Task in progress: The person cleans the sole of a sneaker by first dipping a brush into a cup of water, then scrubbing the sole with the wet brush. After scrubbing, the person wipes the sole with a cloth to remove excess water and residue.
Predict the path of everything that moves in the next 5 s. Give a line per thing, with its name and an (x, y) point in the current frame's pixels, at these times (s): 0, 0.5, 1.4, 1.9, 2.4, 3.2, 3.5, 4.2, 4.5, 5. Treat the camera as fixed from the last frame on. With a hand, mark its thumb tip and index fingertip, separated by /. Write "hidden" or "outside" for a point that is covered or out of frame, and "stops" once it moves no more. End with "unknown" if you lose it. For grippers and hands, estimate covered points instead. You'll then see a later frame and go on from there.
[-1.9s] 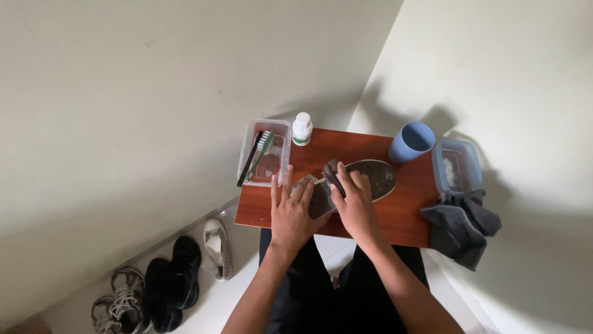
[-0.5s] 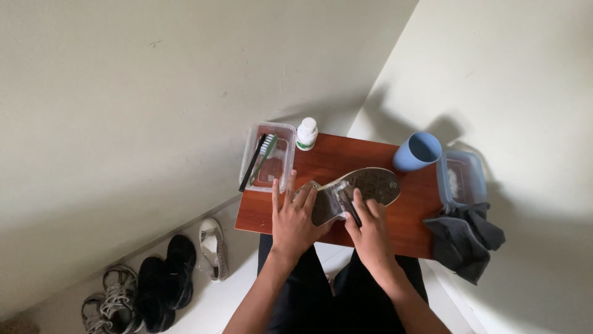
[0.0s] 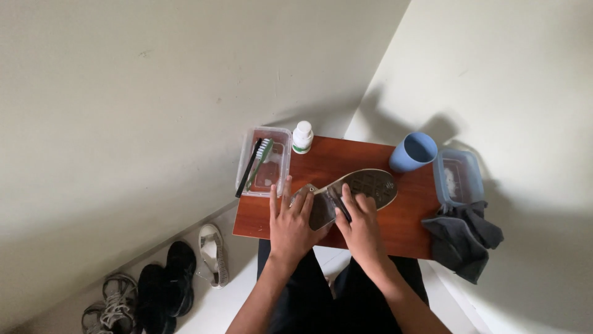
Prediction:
dark brown scrubbing brush: (340, 203) (332, 192) (338, 209) (348, 211) (352, 218) (339, 193) (346, 213) (350, 212) (333, 187) (338, 203)
right hand: (338, 210)/(342, 187) (328, 201)/(334, 177) (336, 215)/(338, 191) (345, 217)/(350, 194) (349, 228)/(357, 202) (336, 201)/(344, 178) (345, 220)/(349, 196) (348, 221)/(353, 196) (331, 196)/(338, 172) (336, 210)/(342, 187)

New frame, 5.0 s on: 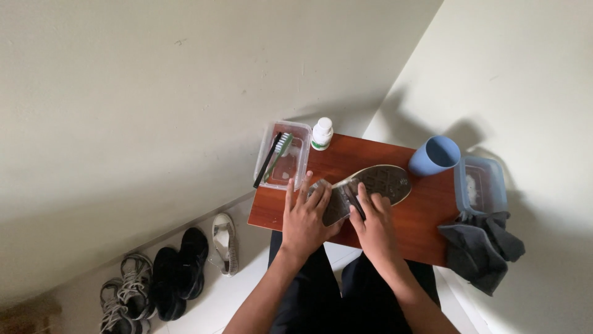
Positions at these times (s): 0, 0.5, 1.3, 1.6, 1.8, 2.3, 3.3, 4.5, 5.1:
dark brown scrubbing brush: (354, 200) (362, 214) (356, 202) (353, 190) (355, 193) (341, 199) (352, 213) (344, 192) (358, 201)
right hand: (351, 208)/(359, 185) (359, 222)/(366, 197) (353, 209)/(360, 186) (351, 199)/(358, 177) (352, 203)/(359, 177) (339, 210)/(341, 186) (351, 222)/(354, 198) (344, 202)/(347, 179) (356, 211)/(360, 186)

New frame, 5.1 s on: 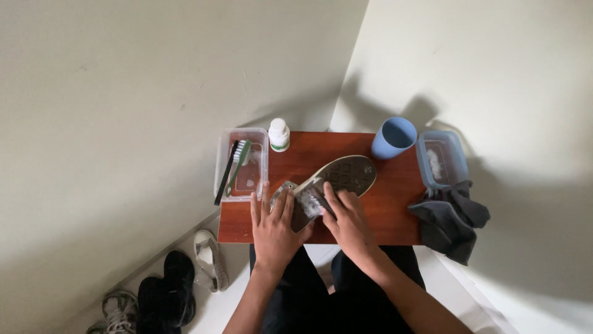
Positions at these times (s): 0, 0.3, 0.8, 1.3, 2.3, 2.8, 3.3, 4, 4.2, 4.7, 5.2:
dark brown scrubbing brush: (323, 200) (334, 203) (334, 205) (328, 196) (323, 196) (328, 209) (319, 206) (321, 195) (329, 204) (329, 209) (314, 184)
right hand: (323, 210)/(323, 185) (333, 213)/(335, 188) (334, 214)/(338, 190) (327, 206)/(331, 181) (324, 205)/(326, 180) (327, 218)/(330, 192) (319, 217)/(319, 193) (325, 207)/(319, 184) (330, 213)/(326, 187) (328, 218)/(331, 191) (314, 195)/(317, 170)

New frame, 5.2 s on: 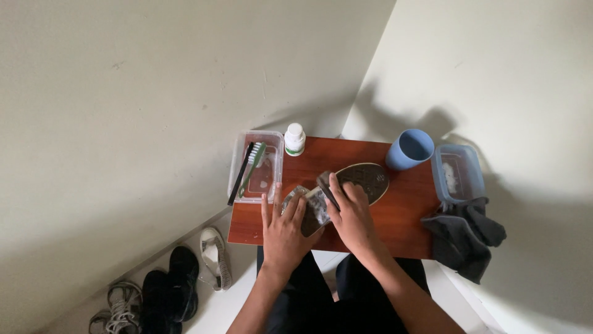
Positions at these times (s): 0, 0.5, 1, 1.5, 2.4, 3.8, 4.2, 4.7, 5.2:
dark brown scrubbing brush: (327, 189) (333, 205) (350, 220) (331, 199) (348, 221) (339, 212) (334, 202) (342, 218) (326, 188)
right hand: (327, 201)/(330, 175) (332, 215)/(334, 189) (349, 232)/(354, 203) (331, 209)/(334, 184) (347, 232)/(351, 207) (337, 221)/(341, 194) (332, 212)/(337, 187) (341, 229)/(344, 203) (326, 199)/(328, 174)

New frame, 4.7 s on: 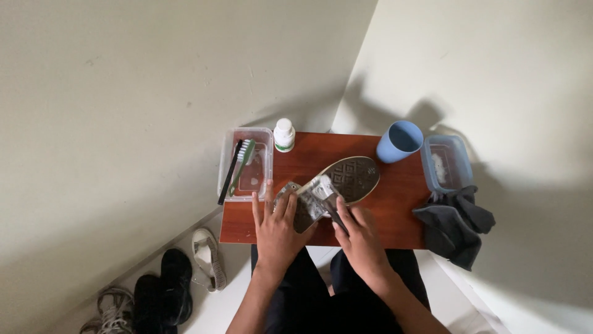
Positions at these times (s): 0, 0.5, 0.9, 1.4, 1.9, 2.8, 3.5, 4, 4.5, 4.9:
dark brown scrubbing brush: (335, 213) (318, 183) (344, 218) (320, 182) (336, 218) (330, 200) (333, 222) (321, 193) stops
right hand: (334, 224)/(337, 198) (318, 195)/(319, 170) (342, 229)/(347, 201) (319, 193)/(322, 167) (335, 228)/(336, 200) (329, 211)/(329, 184) (333, 235)/(336, 206) (321, 204)/(322, 178) (319, 200)/(322, 173) (316, 202)/(319, 178)

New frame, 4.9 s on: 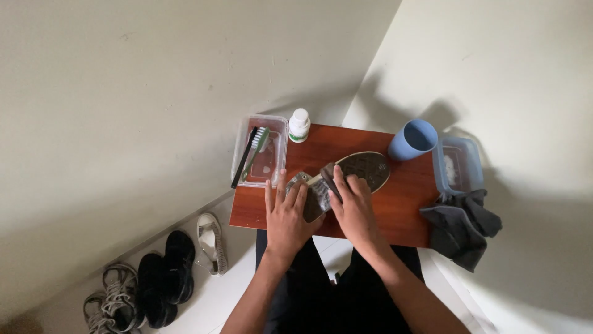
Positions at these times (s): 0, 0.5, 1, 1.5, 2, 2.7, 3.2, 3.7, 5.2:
dark brown scrubbing brush: (331, 182) (340, 183) (343, 194) (337, 202) (342, 199) (325, 190) (329, 184) (339, 188) (344, 194)
right hand: (328, 194)/(332, 170) (337, 192)/(344, 168) (342, 202)/(347, 178) (336, 214)/(339, 190) (342, 209)/(344, 184) (323, 200)/(327, 175) (328, 194)/(331, 171) (338, 199)/(344, 174) (343, 204)/(349, 179)

